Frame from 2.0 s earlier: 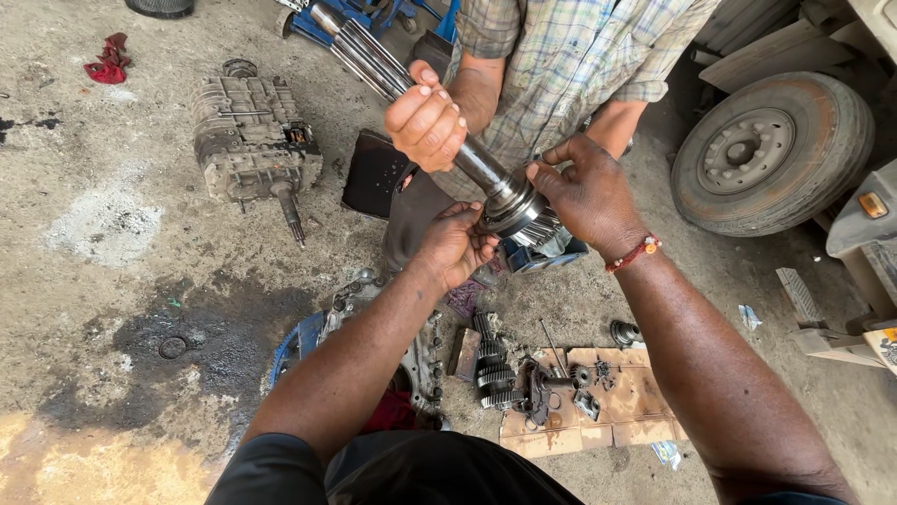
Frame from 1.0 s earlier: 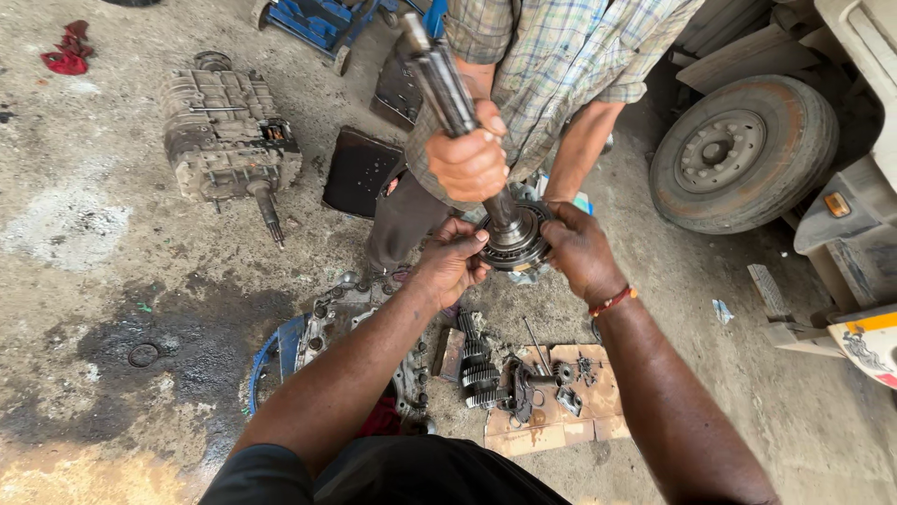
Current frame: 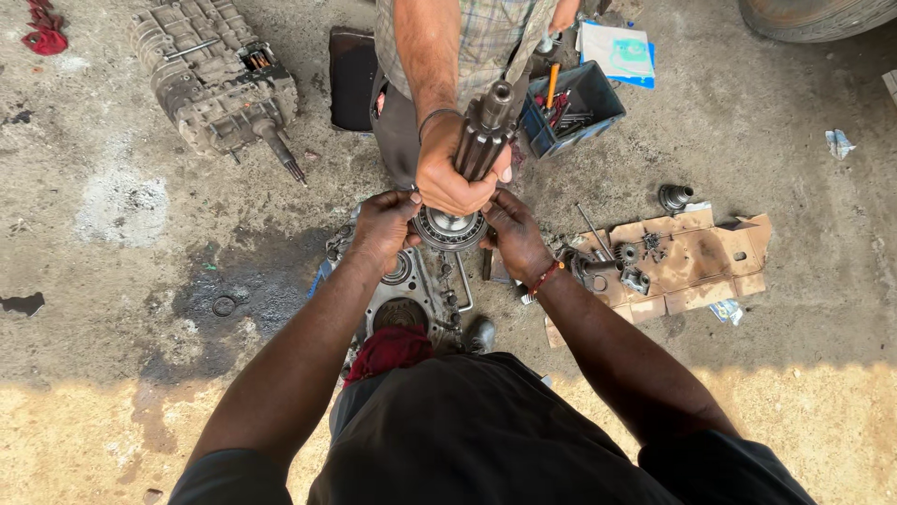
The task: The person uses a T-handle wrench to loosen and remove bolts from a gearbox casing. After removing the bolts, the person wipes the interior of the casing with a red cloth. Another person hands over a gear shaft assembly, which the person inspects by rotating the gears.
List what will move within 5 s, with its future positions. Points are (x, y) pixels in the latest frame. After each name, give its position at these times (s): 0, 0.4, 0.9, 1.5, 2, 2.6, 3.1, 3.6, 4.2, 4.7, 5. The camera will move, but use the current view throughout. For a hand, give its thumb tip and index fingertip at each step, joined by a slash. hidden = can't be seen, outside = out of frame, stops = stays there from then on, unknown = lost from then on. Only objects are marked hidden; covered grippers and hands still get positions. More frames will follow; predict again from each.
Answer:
splined steel gear shaft with bearing: (454, 213) (450, 213) (451, 183) (451, 185) (447, 190) (445, 192) (447, 192) (449, 194) (455, 201) (467, 202) (481, 203)
left hand: (418, 195)/(422, 204) (416, 196)/(420, 207) (412, 175)/(413, 190) (417, 179)/(414, 193) (423, 184)/(412, 197) (422, 185)/(411, 200) (422, 184)/(409, 202) (425, 188)/(411, 204) (462, 207)/(450, 171) (481, 211)/(465, 177) (484, 203)/(472, 179)
right hand: (483, 202)/(472, 196) (482, 206)/(472, 200) (486, 186)/(477, 178) (485, 187)/(475, 188) (472, 189)/(471, 192) (470, 191)/(474, 200) (471, 189)/(474, 200) (470, 191)/(475, 201) (487, 184)/(481, 199) (484, 194)/(479, 201) (486, 256)/(481, 261)

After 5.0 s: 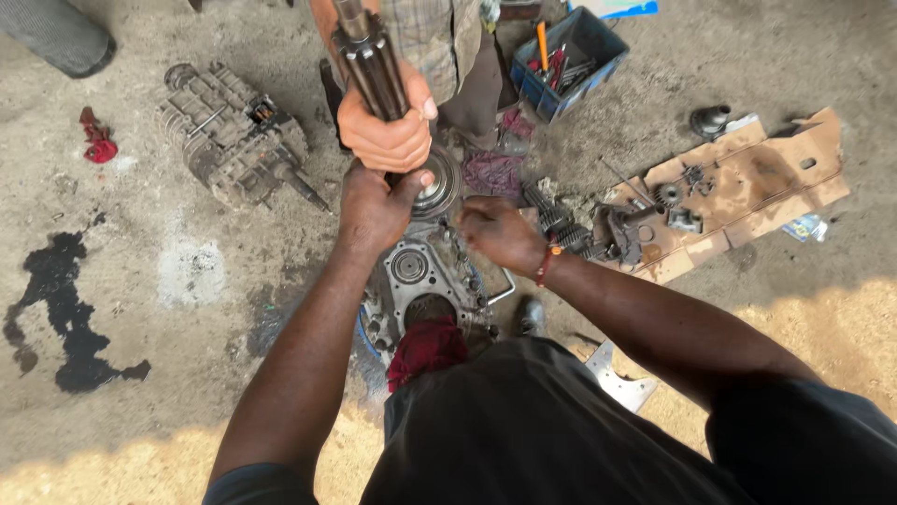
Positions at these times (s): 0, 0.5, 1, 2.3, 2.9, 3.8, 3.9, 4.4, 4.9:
splined steel gear shaft with bearing: (429, 174) (426, 174) (413, 202) (404, 200) (404, 204) stops
left hand: (430, 173)/(415, 154) (431, 175)/(413, 158) (414, 197)/(396, 179) (366, 219)/(372, 219) (385, 223)/(378, 232) (386, 222)/(379, 233) (386, 223)/(379, 233) (378, 230)/(374, 230) (378, 230)/(374, 230)
right hand: (460, 222)/(458, 229) (446, 164)/(433, 133) (437, 249)/(396, 144) (428, 228)/(400, 157) (414, 179)/(411, 183) (410, 185)/(410, 181) (410, 185)/(408, 180) (412, 172)/(408, 180) (407, 177)/(404, 182)

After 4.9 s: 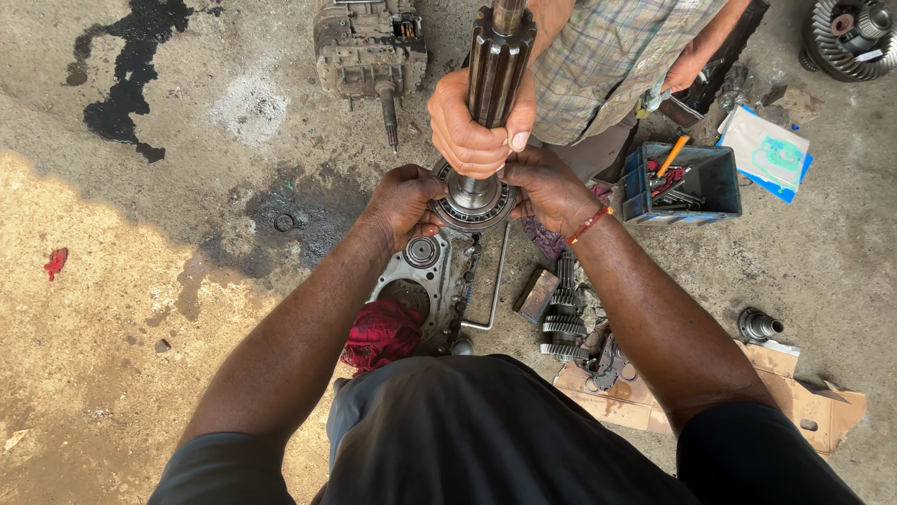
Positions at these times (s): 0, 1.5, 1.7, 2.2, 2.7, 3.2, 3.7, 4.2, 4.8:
splined steel gear shaft with bearing: (474, 185) (479, 152) (481, 150) (479, 128) (505, 98) (539, 109) (547, 117) (535, 136) (492, 109)
left hand: (443, 188)/(440, 187) (432, 169)/(439, 173) (434, 169)/(439, 172) (422, 158)/(432, 149) (462, 163)/(470, 117) (501, 132)/(487, 109) (497, 97)/(495, 88) (523, 169)/(515, 104) (505, 152)/(496, 93)
right hand: (498, 164)/(492, 168) (515, 146)/(509, 153) (517, 146)/(511, 150) (524, 138)/(518, 147) (535, 160)/(532, 111) (652, 55)/(591, 51) (639, 61)/(575, 52) (642, 112)/(573, 99) (559, 145)/(534, 99)

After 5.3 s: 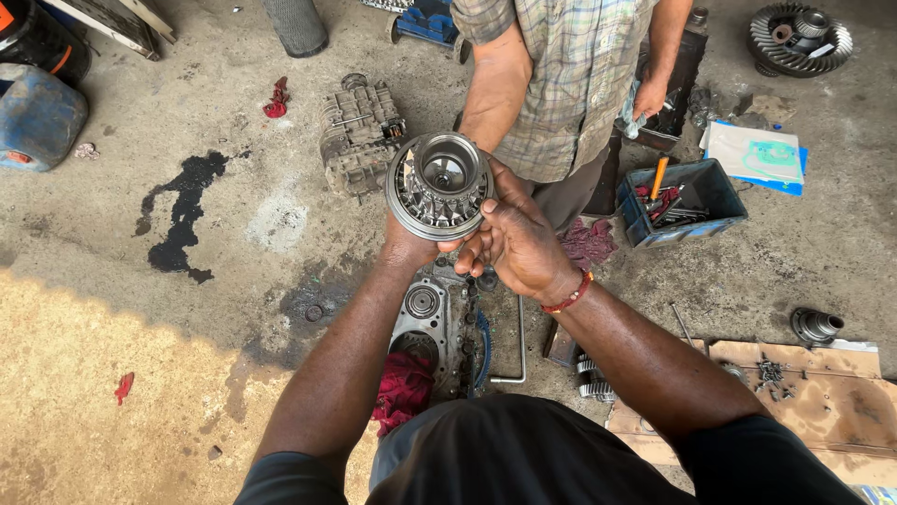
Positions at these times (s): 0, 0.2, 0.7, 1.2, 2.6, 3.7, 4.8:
splined steel gear shaft with bearing: (440, 184) (443, 184) (435, 192) (436, 197) (440, 231) (441, 222) (431, 236)
left hand: (472, 217)/(451, 177) (472, 219)/(453, 179) (471, 221)/(453, 183) (473, 226)/(449, 184) (475, 251)/(460, 215) (422, 282)/(407, 234) (418, 217)/(411, 246)
right hand: (488, 198)/(469, 156) (493, 197)/(472, 156) (486, 199)/(465, 161) (488, 204)/(465, 166) (485, 213)/(462, 194) (484, 209)/(462, 194) (449, 209)/(449, 225)

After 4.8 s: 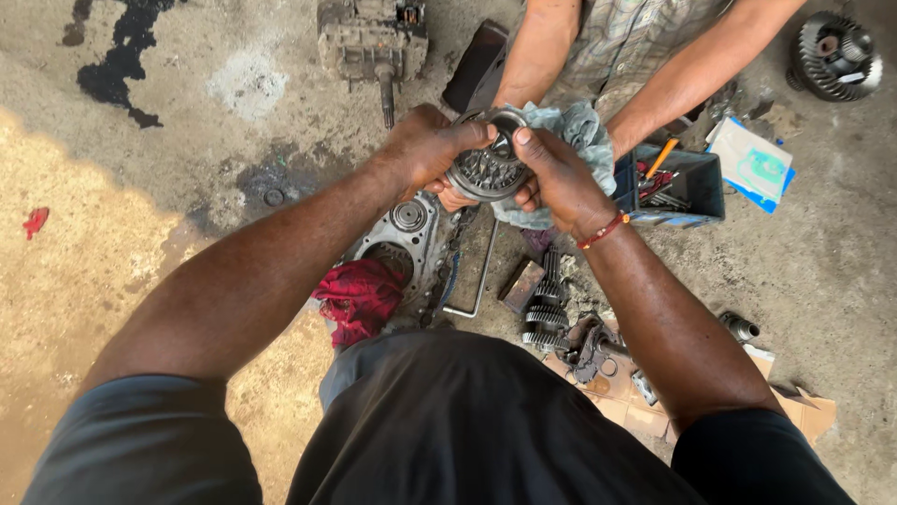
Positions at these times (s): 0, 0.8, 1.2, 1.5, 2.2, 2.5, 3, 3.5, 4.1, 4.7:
splined steel gear shaft with bearing: (491, 157) (482, 160) (481, 166) (479, 168) (476, 174) (478, 175) stops
left hand: (489, 130)/(465, 160) (449, 129)/(449, 152) (447, 143)/(447, 155) (445, 145)/(447, 153) (444, 147)/(447, 158) (446, 149)/(449, 160) stops
right hand: (525, 132)/(506, 150) (528, 141)/(509, 153) (521, 149)/(506, 162) (520, 150)/(505, 164) (512, 166)/(497, 167) (514, 171)/(497, 167) (516, 177)/(496, 170) (517, 179)/(496, 170) (521, 179)/(500, 170) (522, 177)/(504, 171)

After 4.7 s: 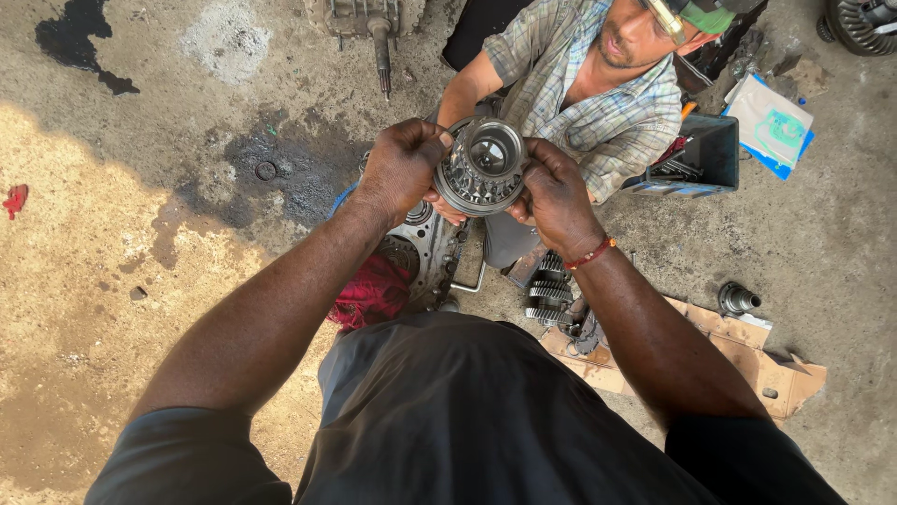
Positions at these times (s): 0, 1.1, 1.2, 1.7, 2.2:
left hand: (448, 139)/(451, 149) (454, 156)/(444, 163) stops

